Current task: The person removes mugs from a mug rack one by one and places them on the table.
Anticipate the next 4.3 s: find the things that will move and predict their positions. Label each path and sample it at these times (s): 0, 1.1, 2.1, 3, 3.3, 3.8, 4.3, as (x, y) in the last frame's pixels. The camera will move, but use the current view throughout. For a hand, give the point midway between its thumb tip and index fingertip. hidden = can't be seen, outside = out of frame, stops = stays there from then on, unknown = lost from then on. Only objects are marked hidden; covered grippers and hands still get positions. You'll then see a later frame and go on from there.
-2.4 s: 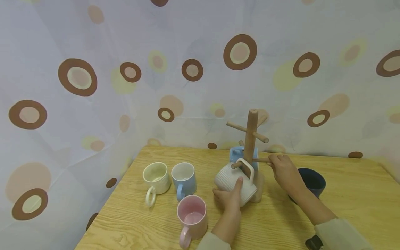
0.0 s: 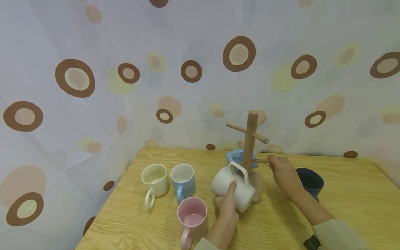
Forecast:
large white ribbed mug: (233, 187) (239, 197) (248, 200) (249, 200) (250, 200) (257, 200) (263, 200)
left hand: (234, 180) (239, 188) (245, 188) (248, 189) (249, 188) (257, 192) (253, 167)
right hand: (270, 161) (269, 161) (269, 179) (269, 188) (271, 188) (279, 195) (288, 199)

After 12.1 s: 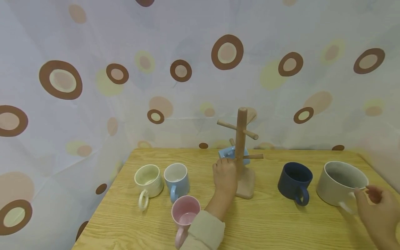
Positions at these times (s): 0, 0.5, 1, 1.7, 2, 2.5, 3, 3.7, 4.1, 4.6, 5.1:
left hand: (231, 165) (231, 164) (231, 163) (230, 163) (230, 163) (234, 168) (236, 169) (245, 170) (248, 169) (251, 166) (254, 166)
right hand: (355, 186) (302, 172) (265, 160) (257, 156) (257, 157) (259, 156) (259, 155) (259, 153) (258, 152) (259, 150) (257, 149)

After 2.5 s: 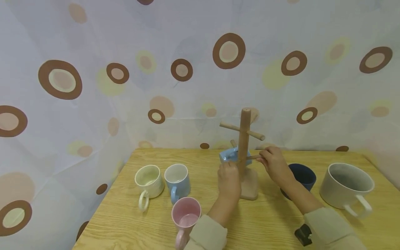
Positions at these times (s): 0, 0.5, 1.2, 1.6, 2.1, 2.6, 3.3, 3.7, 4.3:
left hand: (235, 169) (238, 170) (246, 171) (249, 171) (252, 167) (256, 167) (259, 176) (243, 163) (223, 154)
right hand: (261, 157) (261, 156) (261, 154) (260, 153) (261, 151) (259, 149) (263, 147) (274, 143) (280, 132)

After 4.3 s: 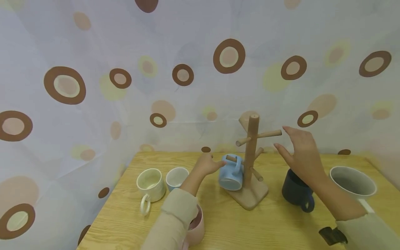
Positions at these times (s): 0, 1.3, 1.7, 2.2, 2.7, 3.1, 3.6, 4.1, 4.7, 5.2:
light blue mug: (231, 174) (233, 171) (235, 171) (236, 171) (235, 171) (235, 173) (228, 167) (217, 165) (211, 159) (206, 157)
left hand: (224, 158) (229, 164) (232, 165) (237, 166) (236, 167) (236, 167) (228, 162) (218, 159) (210, 155) (204, 151)

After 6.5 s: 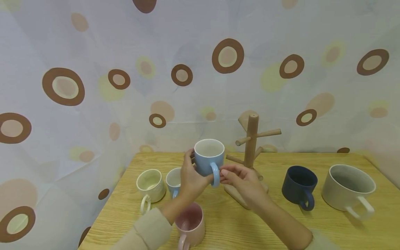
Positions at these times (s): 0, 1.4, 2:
light blue mug: (209, 159) (227, 177) (243, 191)
left hand: (212, 158) (213, 154) (225, 150)
right hand: (224, 169) (238, 177) (256, 196)

